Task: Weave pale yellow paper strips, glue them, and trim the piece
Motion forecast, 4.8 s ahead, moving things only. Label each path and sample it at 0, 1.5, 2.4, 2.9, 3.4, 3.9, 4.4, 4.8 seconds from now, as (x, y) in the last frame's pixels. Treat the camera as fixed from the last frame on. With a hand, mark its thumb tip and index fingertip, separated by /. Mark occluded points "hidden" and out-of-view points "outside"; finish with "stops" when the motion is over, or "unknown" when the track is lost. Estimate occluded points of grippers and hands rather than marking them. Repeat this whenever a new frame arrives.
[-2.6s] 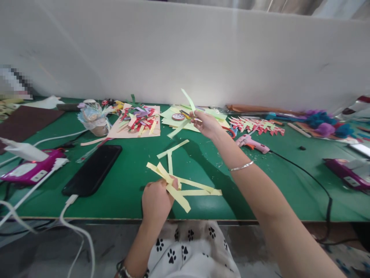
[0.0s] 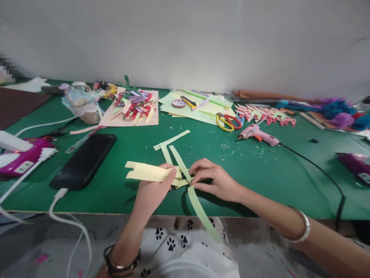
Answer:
woven pale yellow paper strips: (172, 175) (177, 174) (182, 173) (182, 172) (180, 172) (177, 174) stops
long pale green paper strip: (191, 188) (190, 189) (192, 195) (197, 189) (197, 188) (197, 177) (201, 166) (181, 174)
left hand: (174, 169)/(175, 173) (183, 175)/(184, 162) (181, 174)/(184, 175) (180, 173)/(182, 172) (179, 172)/(181, 173) (180, 173)/(184, 173) (180, 173)/(184, 173) (179, 174)/(182, 176)
right hand: (192, 187)/(192, 189) (192, 194)/(192, 196) (192, 199)/(195, 199) (193, 187)/(190, 191) (193, 188)/(189, 191) (191, 181)/(187, 183) (189, 173)/(188, 174) (191, 180)/(190, 181)

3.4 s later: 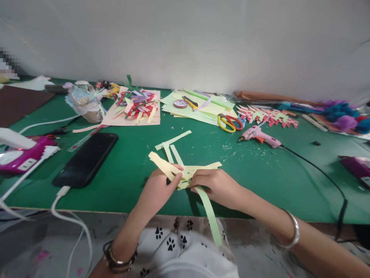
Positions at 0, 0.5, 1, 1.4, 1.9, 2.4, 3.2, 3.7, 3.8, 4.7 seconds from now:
long pale green paper strip: (198, 188) (198, 178) (203, 166) (182, 174) (183, 165) (195, 172) (198, 180) (198, 181) (198, 181) (197, 196)
left hand: (181, 172)/(183, 173) (181, 173)/(185, 173) (181, 173)/(186, 173) (180, 174)/(183, 176) (181, 174)/(184, 177) (183, 173)/(185, 169) (186, 181)/(182, 178) (177, 182)/(183, 181) (181, 181)/(182, 185) (187, 180)/(183, 184)
right hand: (194, 188)/(190, 191) (192, 181)/(189, 183) (191, 173)/(190, 174) (192, 181)/(192, 181) (184, 176)/(191, 176) (194, 184)/(192, 184) (199, 188)/(191, 189) (198, 188)/(192, 190) stops

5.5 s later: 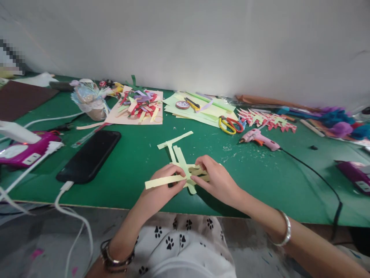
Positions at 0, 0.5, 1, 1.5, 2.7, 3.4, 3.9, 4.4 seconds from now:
long pale green paper strip: (186, 168) (186, 167) (184, 164) (183, 156) stops
left hand: (183, 178)/(184, 179) (183, 181)/(184, 167) (181, 184)/(181, 165) (183, 183)/(183, 161) (182, 180)/(186, 172) (180, 180)/(184, 180) (181, 182)/(185, 181) (180, 181)/(187, 182)
right hand: (194, 177)/(195, 169) (196, 194)/(195, 178) (200, 185)/(210, 174) (190, 192)/(181, 163) (192, 186)/(188, 171) (195, 186)/(189, 172) (188, 186)/(187, 173) (188, 185)/(186, 171)

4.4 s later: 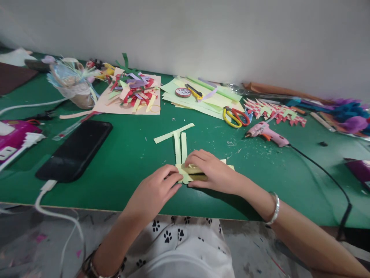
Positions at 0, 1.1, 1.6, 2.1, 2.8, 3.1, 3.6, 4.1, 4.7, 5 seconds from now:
woven pale yellow paper strips: (188, 174) (189, 172) (190, 171) (189, 170) stops
left hand: (178, 182)/(186, 182) (182, 180)/(186, 168) (182, 178)/(184, 167) (179, 176)/(175, 174) (177, 176)/(181, 165) (192, 202)/(193, 177) (191, 202)/(195, 176) (188, 198)/(193, 175) stops
right hand: (187, 185)/(185, 170) (190, 183)/(185, 168) (191, 181)/(187, 167) (191, 181)/(189, 168) (191, 178)/(189, 164) (193, 170)/(192, 164) (195, 161)/(197, 166) (195, 160)/(197, 167) stops

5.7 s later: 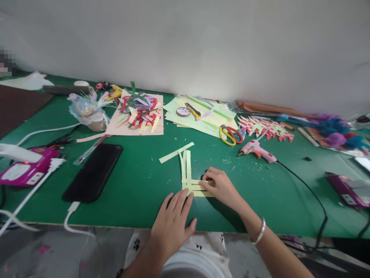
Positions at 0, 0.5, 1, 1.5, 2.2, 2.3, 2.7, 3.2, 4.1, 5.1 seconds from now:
left hand: (194, 216)/(194, 195) (191, 212)/(194, 194) (188, 198)/(191, 178) (185, 198)/(187, 182) (185, 200)/(187, 184) (185, 199)/(188, 184) (183, 199)/(188, 190) (188, 203)/(186, 190) stops
right hand: (201, 180)/(203, 185) (200, 178)/(201, 178) (196, 182)/(189, 177) (196, 202)/(189, 175) (195, 197)/(189, 184) (194, 198)/(190, 186) (194, 200)/(191, 189) (186, 172)/(184, 171) (186, 163)/(189, 164) (194, 154)/(190, 145)

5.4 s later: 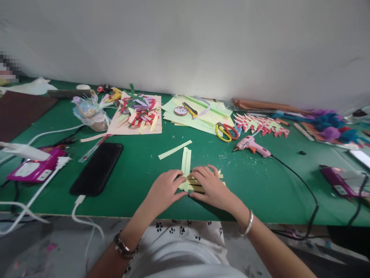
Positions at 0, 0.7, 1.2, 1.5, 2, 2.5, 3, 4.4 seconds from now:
right hand: (190, 194)/(189, 180) (186, 190)/(187, 182) (188, 189)/(187, 176) (198, 182)/(194, 178) (199, 180)/(200, 185) (201, 190)/(200, 187) (193, 190)/(192, 179) (197, 182)/(195, 173)

